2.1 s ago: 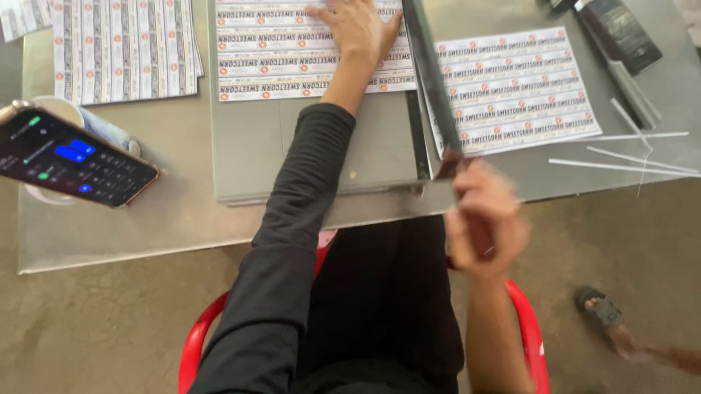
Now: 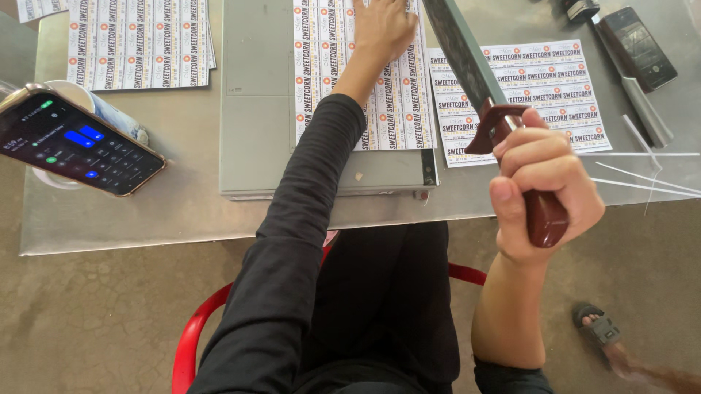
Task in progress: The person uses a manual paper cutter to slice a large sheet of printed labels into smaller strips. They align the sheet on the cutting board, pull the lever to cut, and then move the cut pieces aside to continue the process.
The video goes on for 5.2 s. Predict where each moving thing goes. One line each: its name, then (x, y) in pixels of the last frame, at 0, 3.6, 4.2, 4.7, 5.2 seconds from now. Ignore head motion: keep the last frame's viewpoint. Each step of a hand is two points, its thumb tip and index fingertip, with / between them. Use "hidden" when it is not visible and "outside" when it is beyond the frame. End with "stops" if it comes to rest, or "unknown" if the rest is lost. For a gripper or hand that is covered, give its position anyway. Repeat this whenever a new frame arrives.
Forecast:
paper cutter blade lever with brown handle: (482, 93) (450, 133) (496, 116) (476, 98) (476, 97)
printed sweetcorn label sheet: (364, 60) hidden (296, 54) outside outside
right hand: (496, 176)/(513, 178) (453, 224)/(459, 230) (500, 205)/(521, 190) (472, 192)/(491, 184) (490, 155)/(535, 124)

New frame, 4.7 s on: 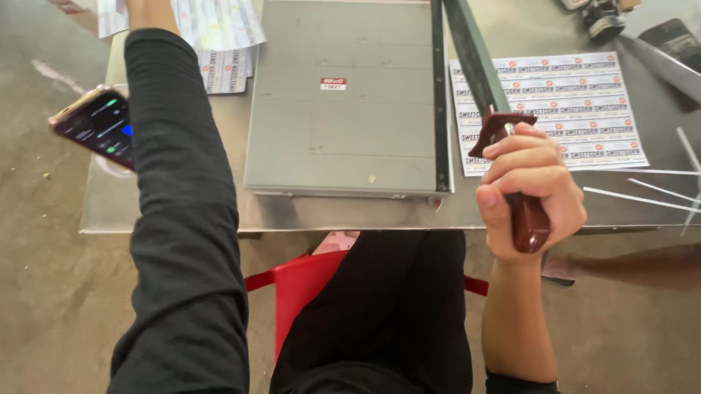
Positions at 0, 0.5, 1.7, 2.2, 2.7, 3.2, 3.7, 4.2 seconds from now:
paper cutter blade lever with brown handle: (490, 98) (501, 108) (501, 108) (499, 116) (500, 101) (495, 101) (485, 114) (475, 132)
printed sweetcorn label sheet: (203, 15) (192, 18) (201, 39) stops
printed sweetcorn label sheet: (545, 112) (545, 112) (414, 118) (366, 103) (362, 57) stops
left hand: (232, 19)/(213, 14) (256, 13)/outside (324, 147)/(346, 141) (451, 97)/(449, 67) (437, 42)/(441, 8) (436, 43)/(440, 11) (435, 38)/(438, 23) (437, 40)/(434, 37)
right hand: (482, 183)/(503, 179) (513, 164)/(560, 136) (488, 199)/(506, 189) (527, 223)/(559, 180) (518, 175)/(529, 175) (512, 176)/(525, 180) (486, 200)/(500, 201) (465, 218)/(482, 222)

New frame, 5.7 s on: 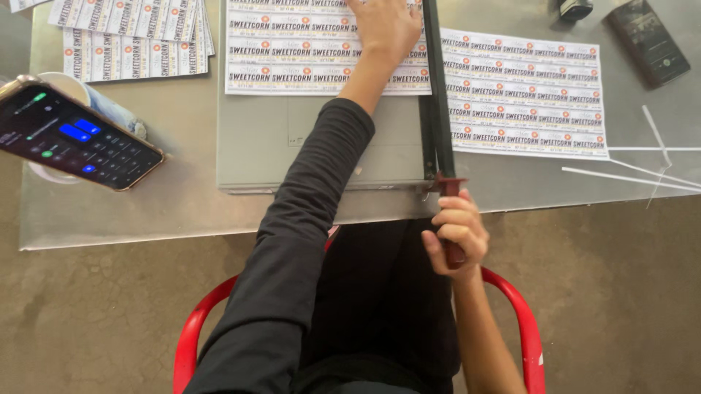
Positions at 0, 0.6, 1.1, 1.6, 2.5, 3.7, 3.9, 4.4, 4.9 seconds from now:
paper cutter blade lever with brown handle: (442, 137) (500, 113) (493, 113) (479, 120) (461, 130) (447, 135) (445, 135) (438, 142) (476, 110)
printed sweetcorn label sheet: hidden (335, 85) (361, 73) (363, 60) (360, 61) (360, 65) (358, 65) (358, 68) (340, 79)
right hand: (427, 226)/(440, 230) (518, 205)/(534, 199) (500, 204)/(516, 198) unknown

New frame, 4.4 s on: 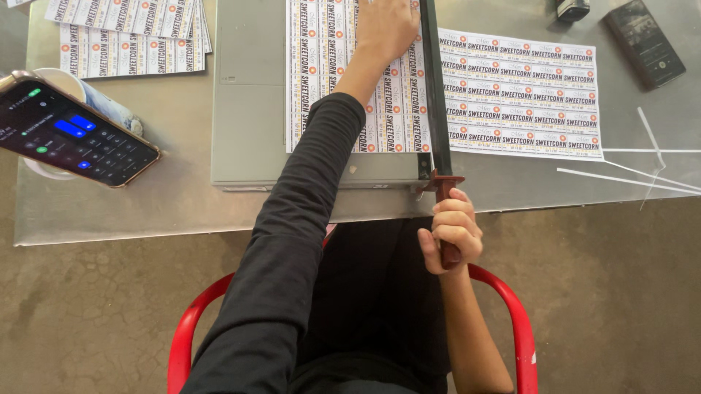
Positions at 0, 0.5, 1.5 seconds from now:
paper cutter blade lever with brown handle: (439, 137) (480, 104) (487, 100)
printed sweetcorn label sheet: (357, 59) (339, 70) (322, 26)
left hand: (412, 6)/(405, 4) (415, 27)/outside (412, 9)/outside
right hand: (421, 228)/(435, 233) (482, 212)/(493, 192) (503, 205)/(505, 190)

